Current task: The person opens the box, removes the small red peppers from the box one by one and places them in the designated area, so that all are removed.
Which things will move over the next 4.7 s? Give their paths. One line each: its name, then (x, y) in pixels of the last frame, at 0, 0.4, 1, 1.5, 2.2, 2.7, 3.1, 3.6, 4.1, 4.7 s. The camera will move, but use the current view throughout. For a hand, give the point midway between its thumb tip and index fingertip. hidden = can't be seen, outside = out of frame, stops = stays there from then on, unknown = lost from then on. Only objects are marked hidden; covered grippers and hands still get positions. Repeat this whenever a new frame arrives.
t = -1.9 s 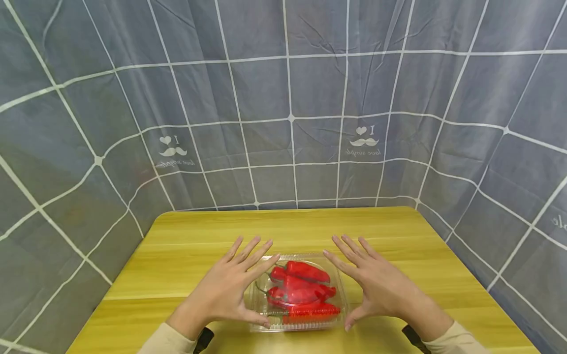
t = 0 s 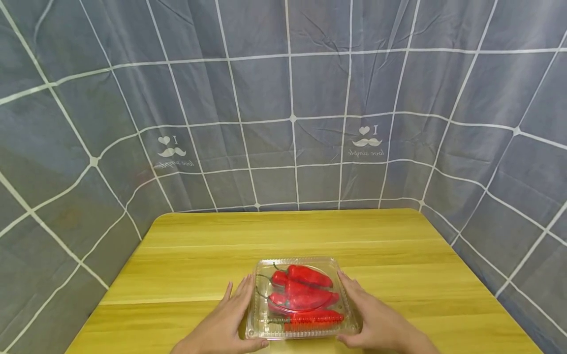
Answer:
clear plastic clamshell box: (299, 298) (298, 298) (298, 297) (298, 296) (298, 297) (298, 296) (298, 297) (299, 294) (298, 289) (298, 282)
left hand: (258, 307) (256, 310) (253, 314) (253, 313) (255, 318) (255, 305) (253, 303) (252, 285) (252, 269) (254, 258)
right hand: (334, 302) (333, 308) (333, 308) (332, 310) (332, 311) (331, 309) (339, 298) (345, 277) (337, 258) (334, 250)

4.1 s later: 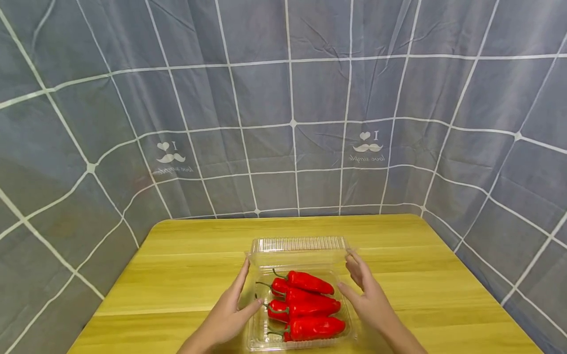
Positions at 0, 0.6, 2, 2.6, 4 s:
red pepper with green stem: (309, 282) (309, 282) (309, 282) (309, 282) (294, 280)
left hand: (253, 277) (255, 266) (259, 271) (256, 296) unknown
right hand: (339, 265) (336, 256) (329, 259) (319, 266) (291, 297)

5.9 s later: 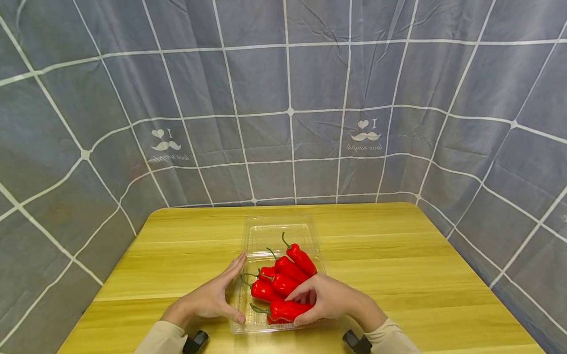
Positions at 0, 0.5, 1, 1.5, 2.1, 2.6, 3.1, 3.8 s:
red pepper with green stem: (291, 311) (294, 305) (297, 281) (308, 264) (333, 250) (346, 259) (349, 267) (355, 267)
right hand: (288, 316) (289, 307) (293, 281) (305, 263) (329, 251) (345, 259) (350, 267) (357, 265)

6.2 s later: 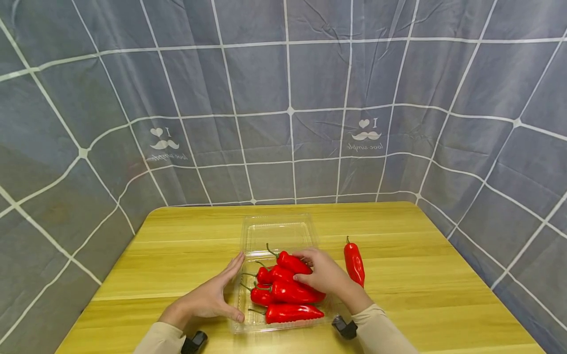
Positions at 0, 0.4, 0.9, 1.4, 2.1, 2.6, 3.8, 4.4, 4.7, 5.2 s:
red pepper with green stem: (295, 265) (295, 264) (296, 263) (298, 260) (310, 253) (319, 246) (352, 248) (361, 251) (366, 252) (373, 259)
right hand: (290, 268) (292, 269) (294, 266) (295, 263) (307, 253) (318, 246) (349, 247) (359, 249) (365, 250) (371, 257)

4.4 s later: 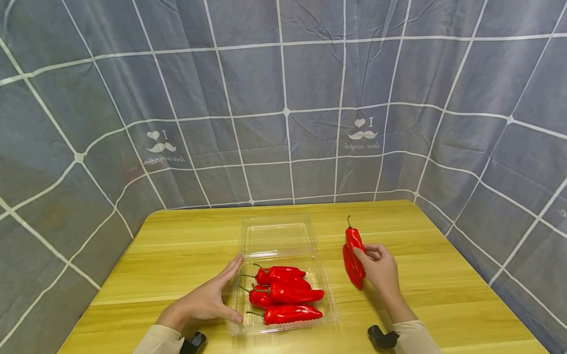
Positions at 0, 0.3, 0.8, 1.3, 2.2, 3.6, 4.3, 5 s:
red pepper with green stem: (357, 250) (362, 251) (369, 258) (368, 263) stops
right hand: (355, 248) (361, 249) (368, 256) (367, 261) (367, 257) (320, 250) (291, 266) (284, 275)

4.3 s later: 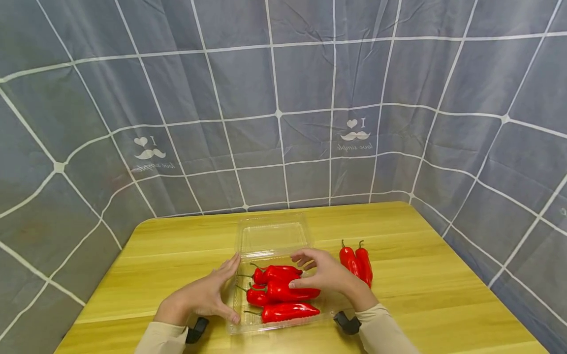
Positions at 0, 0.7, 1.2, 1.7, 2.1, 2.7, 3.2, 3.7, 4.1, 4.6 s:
red pepper with green stem: (291, 292) (289, 289) (289, 289) (289, 291) (288, 292) (289, 292) (289, 292) (290, 288) (288, 280) (294, 271)
right hand: (287, 272) (280, 282) (280, 289) (278, 292) (279, 294) (286, 295) (286, 292) (284, 287) (283, 281) (288, 269)

